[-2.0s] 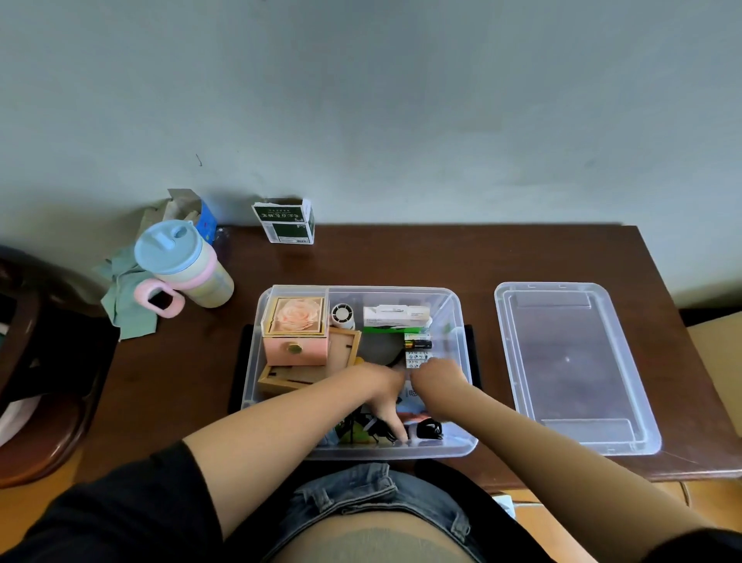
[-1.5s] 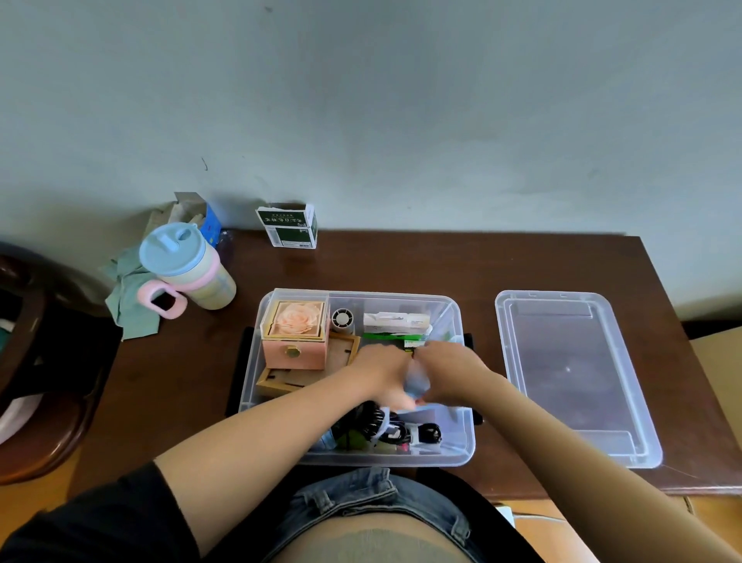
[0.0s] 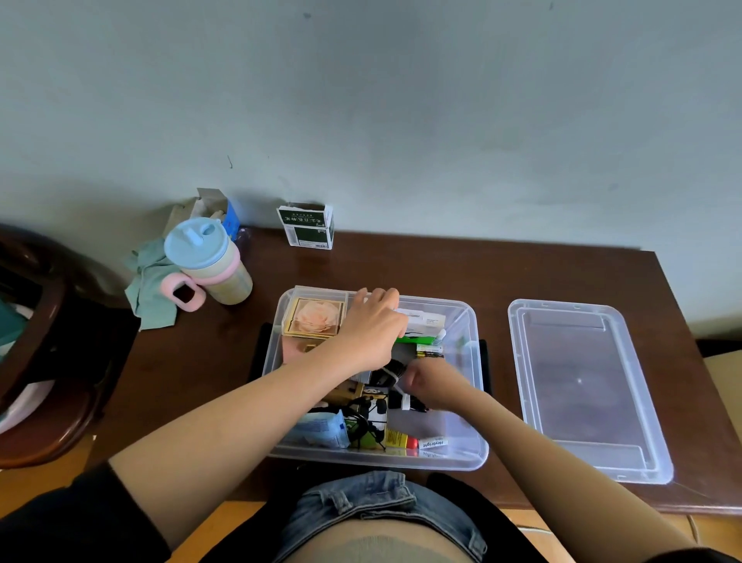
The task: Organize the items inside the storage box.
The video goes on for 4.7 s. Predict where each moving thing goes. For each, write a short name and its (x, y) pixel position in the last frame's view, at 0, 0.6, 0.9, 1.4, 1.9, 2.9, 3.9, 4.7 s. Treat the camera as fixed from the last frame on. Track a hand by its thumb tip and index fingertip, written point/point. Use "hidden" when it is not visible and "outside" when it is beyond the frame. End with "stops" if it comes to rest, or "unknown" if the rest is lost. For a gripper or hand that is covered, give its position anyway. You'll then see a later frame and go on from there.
light blue Q88 carton: (377, 362) (365, 364) (366, 361) (366, 360) (366, 360) (363, 359) (356, 356) (354, 356)
white battery: (432, 442) (432, 442) (432, 442) (435, 439) (424, 390) hidden hidden hidden
coiled black cable with white tie: (408, 402) (408, 402) (408, 402) (403, 418) (418, 424) (418, 424) (418, 424) hidden
black charger with cable: (391, 374) (389, 373) (389, 373) (389, 373) (389, 373) (383, 378) (413, 409) hidden
left hand: (380, 333)/(399, 327) (379, 321)/(412, 297) (383, 313)/(413, 300) (382, 313)/(410, 303) (384, 312)/(409, 304) (392, 307)/(403, 308) (385, 311)/(400, 309) (390, 304)/(397, 305)
right hand: (417, 385)/(410, 390) (440, 378)/(429, 374) (442, 393)/(435, 386) (434, 442)/(428, 417) (434, 392)/(433, 377) (404, 387)/(391, 365) (364, 367)/(363, 354) (368, 365)/(367, 364)

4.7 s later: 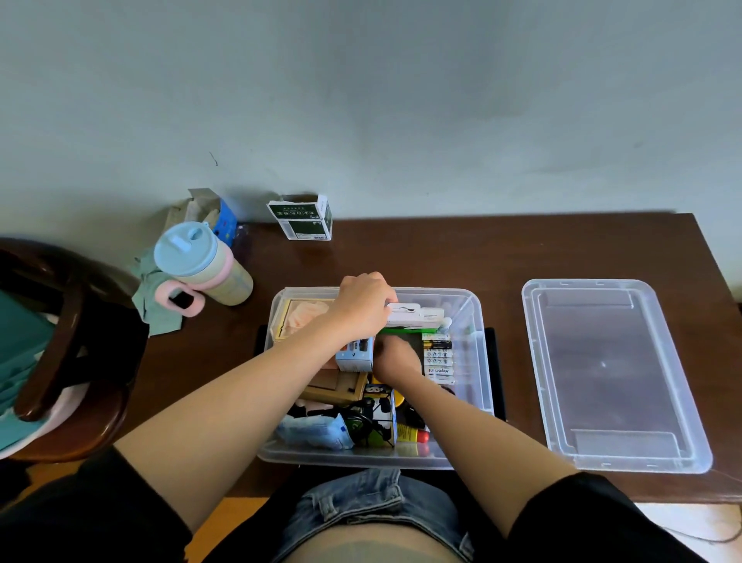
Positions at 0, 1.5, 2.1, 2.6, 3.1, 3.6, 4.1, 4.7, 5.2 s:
light blue Q88 carton: (356, 353) (414, 413) (399, 426) stops
pink rose gift box: (304, 319) (299, 342) (392, 374) (397, 371) (351, 381) stops
wooden picture frame: (337, 383) (337, 383) (337, 383) (328, 366) (310, 328) (258, 307) (253, 326) (261, 317) (241, 302)
black ring-shaped band: hidden hidden hidden hidden (308, 367) (308, 363) (347, 315) hidden hidden
blue tissue pack: (314, 431) (314, 431) (314, 431) (314, 431) (314, 431) (314, 431) (314, 431) (314, 431) (284, 425)
left hand: (388, 297)/(397, 297) (334, 352)/(338, 287) (421, 363)/(423, 310) (320, 399)/(353, 348) (304, 327)/(317, 295) (249, 303)/(250, 284) (257, 290)/(282, 284) (277, 277)/(304, 276) (241, 275)/(272, 266)
right hand: (373, 360)/(372, 358) (418, 406)/(422, 382) (404, 315)/(392, 341) (407, 330)/(415, 323) (413, 319)/(414, 314) (334, 367)/(331, 353) (370, 314)/(362, 324) (351, 292)/(328, 305) (308, 432)/(311, 391)

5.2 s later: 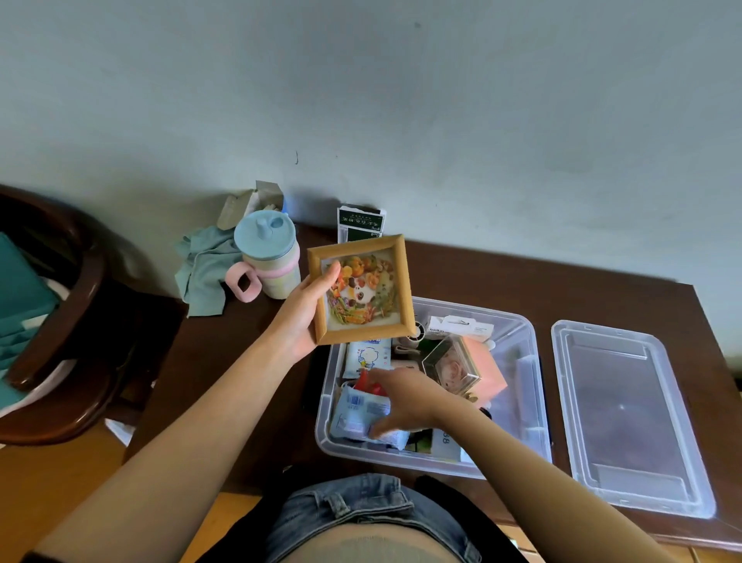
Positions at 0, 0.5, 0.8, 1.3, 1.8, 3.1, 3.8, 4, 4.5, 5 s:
wooden picture frame: (361, 289) (365, 298) (363, 304) (353, 291) (361, 315) (365, 286) (401, 312) (400, 313) (395, 315) (401, 314)
blue tissue pack: (366, 417) (392, 361) (392, 361) (392, 361) (392, 361) (392, 361) (392, 361) (392, 361) hidden hidden
cartoon boy figurine: (368, 381) (368, 381) (358, 408) (377, 370) (370, 373) (427, 307) hidden hidden hidden hidden
left hand: (342, 267)/(357, 265) (345, 272)/(358, 270) (345, 280)/(355, 277) (331, 267)/(348, 264) (343, 290)/(353, 284) (336, 265)/(359, 263) (388, 293)/(383, 289) (390, 293)/(379, 286) (389, 296)/(371, 281) (391, 298)/(374, 280)
right hand: (366, 432)/(366, 393) (426, 347)/(428, 327) (368, 442)/(345, 390) (369, 398)/(377, 352) (358, 390)/(369, 396) (402, 322)/(431, 289) (415, 376)/(432, 391) (385, 394)/(386, 406) (341, 382)/(353, 370) (336, 382)/(339, 385)

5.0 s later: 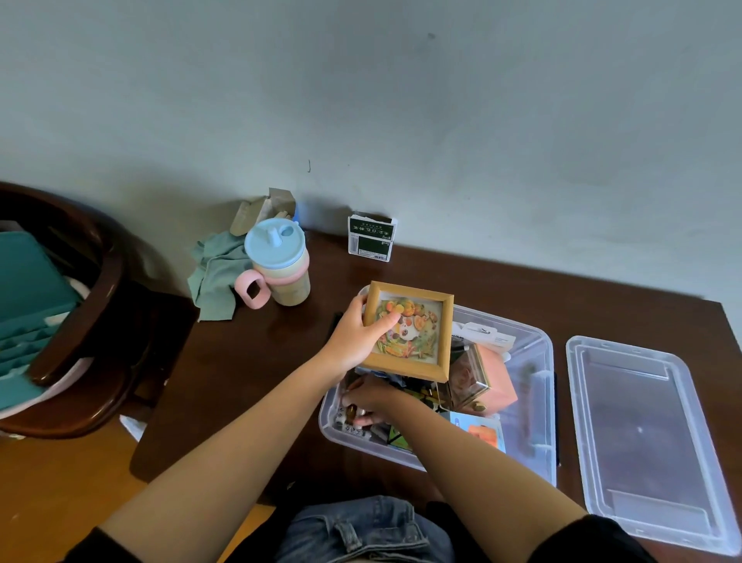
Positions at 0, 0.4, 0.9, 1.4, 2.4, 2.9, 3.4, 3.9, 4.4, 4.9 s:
light blue Q88 carton: (477, 433) (477, 433) (477, 433) (477, 433) (477, 433) (477, 433) (477, 433) (477, 433) (514, 437) (521, 443)
pink rose gift box: (480, 381) (480, 381) (480, 381) (480, 381) (488, 383) (417, 309) (410, 322) stops
wooden picture frame: (406, 331) (407, 336) (424, 343) (437, 393) stops
handful of batteries: (356, 414) (391, 423) (518, 416) (564, 416) (611, 429) (571, 406) (536, 381) hidden hidden hidden
left hand: (398, 311)/(382, 291) (394, 312)/(381, 300) (410, 312)/(375, 288) (457, 318)/(463, 301) (500, 408)/(486, 354) (411, 317)/(408, 274) (411, 302)/(444, 274) (464, 343)/(469, 349) (498, 467)/(478, 418) (504, 467)/(477, 449)
right hand: (341, 393)/(344, 396) (370, 402)/(375, 407) (459, 397)/(466, 402) (503, 382)/(498, 389) (532, 379)/(525, 382) (508, 364)/(504, 371) (490, 370)/(487, 382) (492, 384)/(486, 375) (486, 375)/(483, 365) (483, 377)/(483, 371)

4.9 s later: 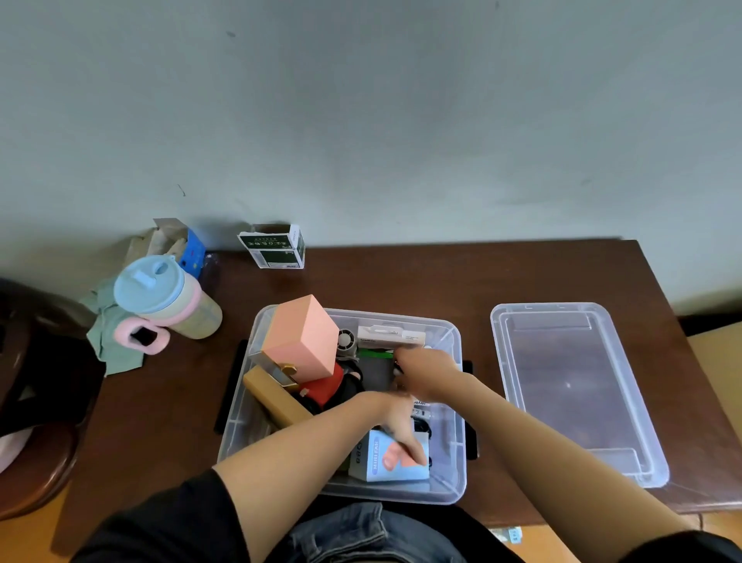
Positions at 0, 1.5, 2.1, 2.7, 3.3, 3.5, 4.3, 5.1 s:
light blue Q88 carton: (390, 456) (394, 429) (365, 406) (360, 405) (357, 396) stops
left hand: (429, 459)/(405, 445) (431, 426)/(406, 431) (401, 391)/(380, 381) (397, 381)/(376, 349) (389, 363)/(376, 363) (391, 361)/(380, 357) (393, 362)/(384, 353) (394, 359)/(385, 354)
right hand: (403, 371)/(404, 364) (401, 377)/(406, 380) (412, 427)/(412, 415) (423, 404)/(416, 400) (426, 400)/(416, 405) (425, 403)/(421, 410) (425, 418)/(417, 419) (426, 420)/(421, 426)

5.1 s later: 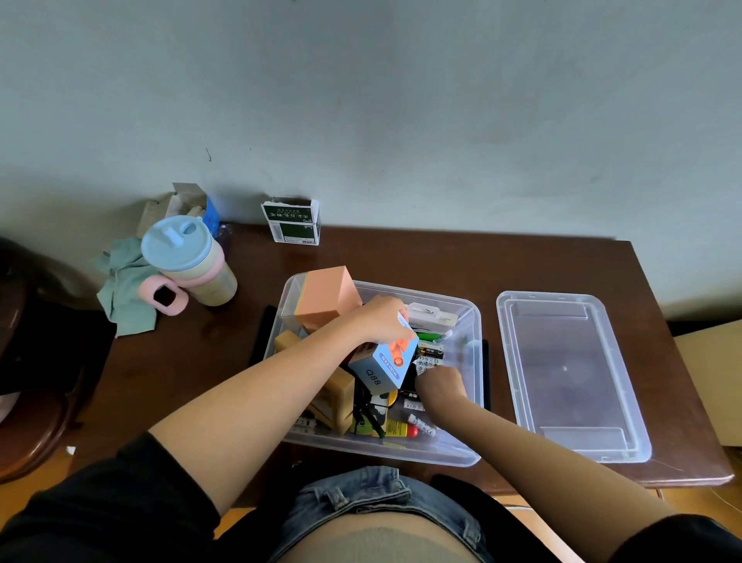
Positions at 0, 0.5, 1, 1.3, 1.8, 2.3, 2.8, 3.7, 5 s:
light blue Q88 carton: (384, 361) (384, 361) (384, 363) (383, 362) (383, 363) (384, 362) (383, 362) (384, 361) (408, 349)
left hand: (413, 331)/(403, 327) (412, 332)/(402, 326) (413, 333)/(403, 324) (411, 333)/(402, 325) (411, 330)/(402, 328) (411, 331)/(401, 331) (410, 331)/(401, 331) (412, 332)/(401, 327) (382, 281)/(388, 283)
right hand: (436, 392)/(431, 398) (432, 408)/(423, 403) (436, 389)/(426, 392) (412, 400)/(410, 402) (404, 400)/(409, 394) (401, 401)/(411, 400) (431, 415)/(425, 405) (401, 405)/(414, 407) (403, 362)/(430, 353)

